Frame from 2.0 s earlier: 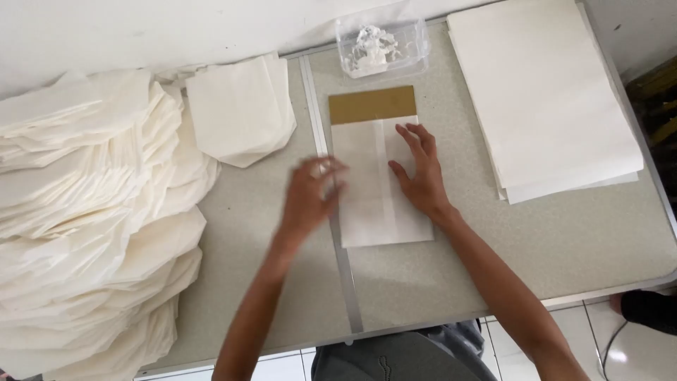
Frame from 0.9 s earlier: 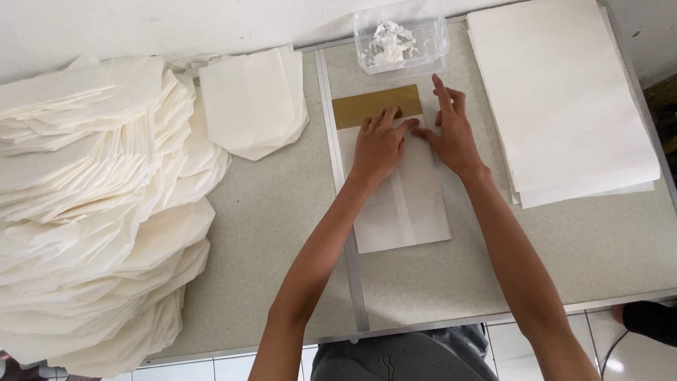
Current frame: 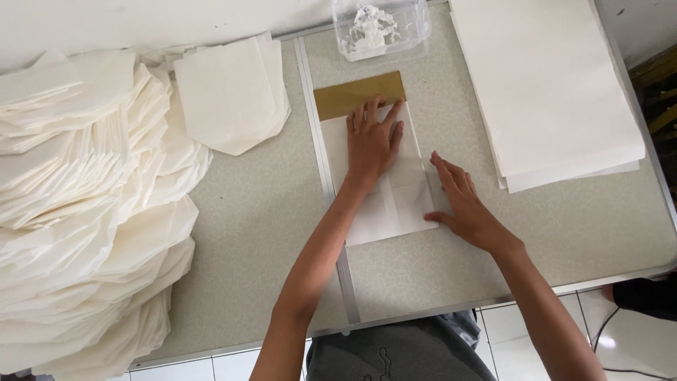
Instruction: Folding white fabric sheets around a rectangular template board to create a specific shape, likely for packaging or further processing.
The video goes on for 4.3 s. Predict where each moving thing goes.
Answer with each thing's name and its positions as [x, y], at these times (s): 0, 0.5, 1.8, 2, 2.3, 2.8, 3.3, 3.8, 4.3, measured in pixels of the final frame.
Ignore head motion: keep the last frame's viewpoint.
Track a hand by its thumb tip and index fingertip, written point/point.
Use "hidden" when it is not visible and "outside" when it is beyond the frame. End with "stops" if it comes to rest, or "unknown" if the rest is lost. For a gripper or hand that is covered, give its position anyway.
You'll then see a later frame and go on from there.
left hand: [400, 123]/[403, 104] [353, 119]/[361, 105] [346, 114]/[349, 99] [347, 155]/[362, 152] [373, 198]/[379, 197] [366, 199]/[369, 194] [343, 199]/[349, 198] [365, 242]/[355, 199] [371, 223]/[359, 195]
right hand: [421, 219]/[433, 153] [387, 205]/[393, 128] [369, 210]/[365, 175] [411, 175]/[406, 146] [385, 192]/[381, 156] [386, 195]/[386, 155] [411, 193]/[403, 162] [399, 235]/[401, 179] [401, 213]/[381, 183]

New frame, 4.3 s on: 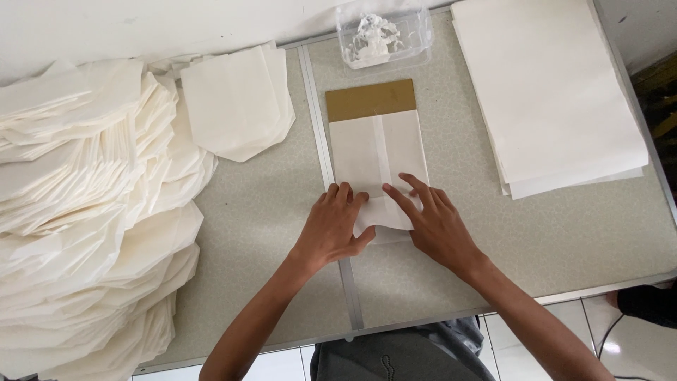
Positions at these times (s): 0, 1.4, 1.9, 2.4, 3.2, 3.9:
left hand: [375, 229]/[363, 201] [364, 199]/[369, 187] [399, 203]/[406, 183] [394, 192]/[389, 190] [374, 182]/[374, 197] [353, 218]/[363, 194]
right hand: [405, 219]/[386, 190] [387, 199]/[399, 129] [419, 212]/[423, 136] [425, 210]/[415, 162] [428, 208]/[424, 168] [418, 210]/[407, 159]

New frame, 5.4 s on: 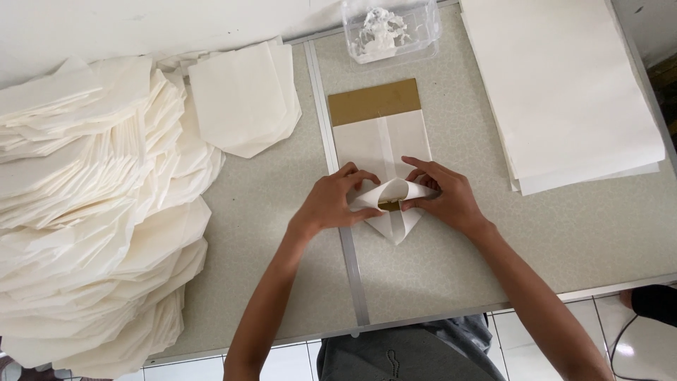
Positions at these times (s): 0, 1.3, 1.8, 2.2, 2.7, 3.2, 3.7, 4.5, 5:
left hand: [380, 216]/[378, 185] [394, 185]/[384, 166] [396, 185]/[381, 153] [399, 182]/[382, 152] [395, 174]/[382, 151] [393, 171]/[382, 151] [393, 169]/[378, 145] [374, 187]/[373, 143] [383, 168]/[370, 131]
right hand: [403, 207]/[405, 158] [407, 187]/[416, 153] [414, 178]/[424, 144] [394, 204]/[413, 153] [398, 237]/[417, 170] [379, 224]/[403, 153] [375, 226]/[405, 150] [361, 175]/[405, 113] [412, 186]/[422, 122]

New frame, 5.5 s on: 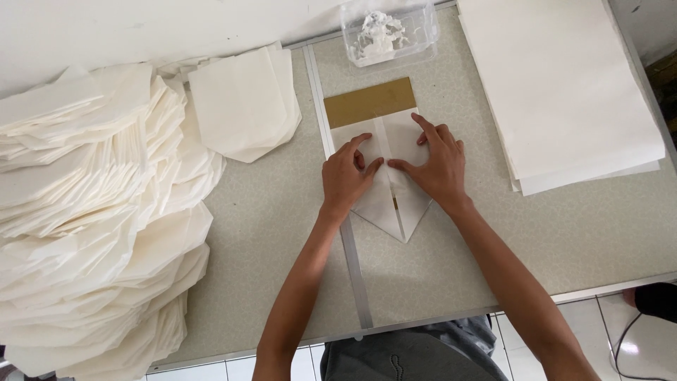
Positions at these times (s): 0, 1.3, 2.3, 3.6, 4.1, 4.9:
left hand: [382, 160]/[369, 136] [389, 159]/[382, 149] [382, 156]/[381, 159] [385, 154]/[381, 158] [381, 156]/[379, 161] [383, 153]/[380, 153]
right hand: [389, 160]/[414, 117] [415, 155]/[394, 158] [407, 162]/[394, 139] [405, 162]/[389, 154] [400, 171]/[396, 142] [394, 175]/[407, 123]

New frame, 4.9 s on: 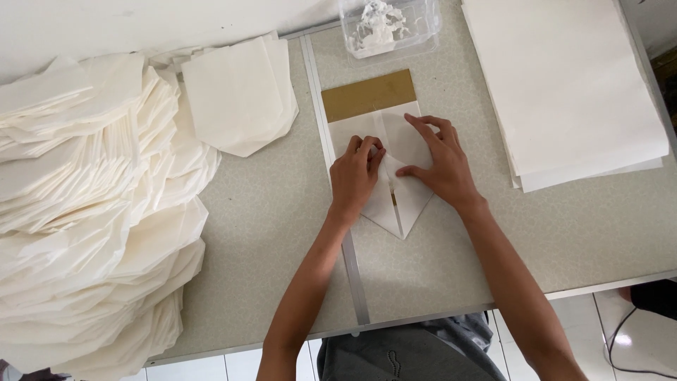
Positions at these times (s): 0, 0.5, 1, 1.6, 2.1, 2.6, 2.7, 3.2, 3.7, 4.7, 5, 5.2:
left hand: [382, 148]/[379, 148] [399, 162]/[382, 143] [394, 158]/[382, 143] [393, 153]/[381, 148] [404, 173]/[388, 179] [401, 177]/[383, 178] [402, 175]/[386, 171] [396, 173]/[391, 171] [391, 186]/[391, 173] [389, 193]/[390, 173] [400, 175]/[389, 170] [399, 173]/[388, 170]
right hand: [393, 171]/[407, 118] [392, 152]/[418, 106] [392, 181]/[409, 129] [404, 172]/[404, 146] [409, 168]/[405, 146] [405, 169]/[403, 146] [403, 171]/[403, 147] [391, 218]/[399, 150] [396, 239]/[416, 156] [379, 239]/[414, 161] [393, 206]/[435, 139] [394, 205]/[430, 141]

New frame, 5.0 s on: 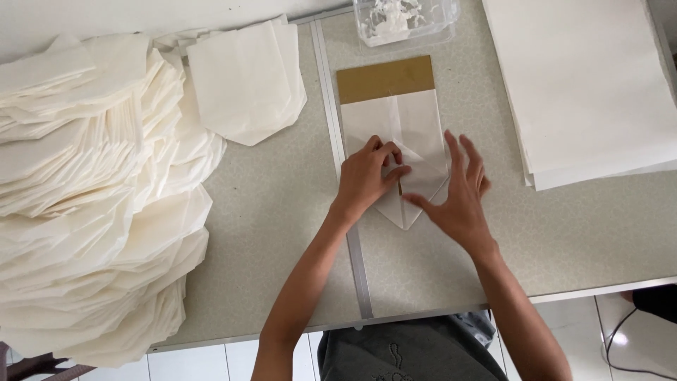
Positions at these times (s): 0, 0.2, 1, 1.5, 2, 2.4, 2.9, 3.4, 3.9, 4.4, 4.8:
left hand: [408, 169]/[397, 164] [408, 166]/[396, 163] [409, 167]/[398, 163] [429, 189]/[396, 163] [437, 187]/[397, 164] [405, 183]/[395, 162] [401, 183]/[396, 162] [401, 184]/[395, 163] [404, 183]/[394, 162] [393, 172]/[398, 162] [377, 177]/[382, 171]
right hand: [401, 200]/[447, 133] [401, 199]/[442, 134] [399, 231]/[427, 157] [441, 182]/[471, 133] [441, 181]/[470, 133] [438, 185]/[465, 129] [421, 188]/[441, 126] [448, 184]/[471, 116] [422, 196]/[444, 143] [403, 243]/[435, 164] [420, 183]/[418, 155]

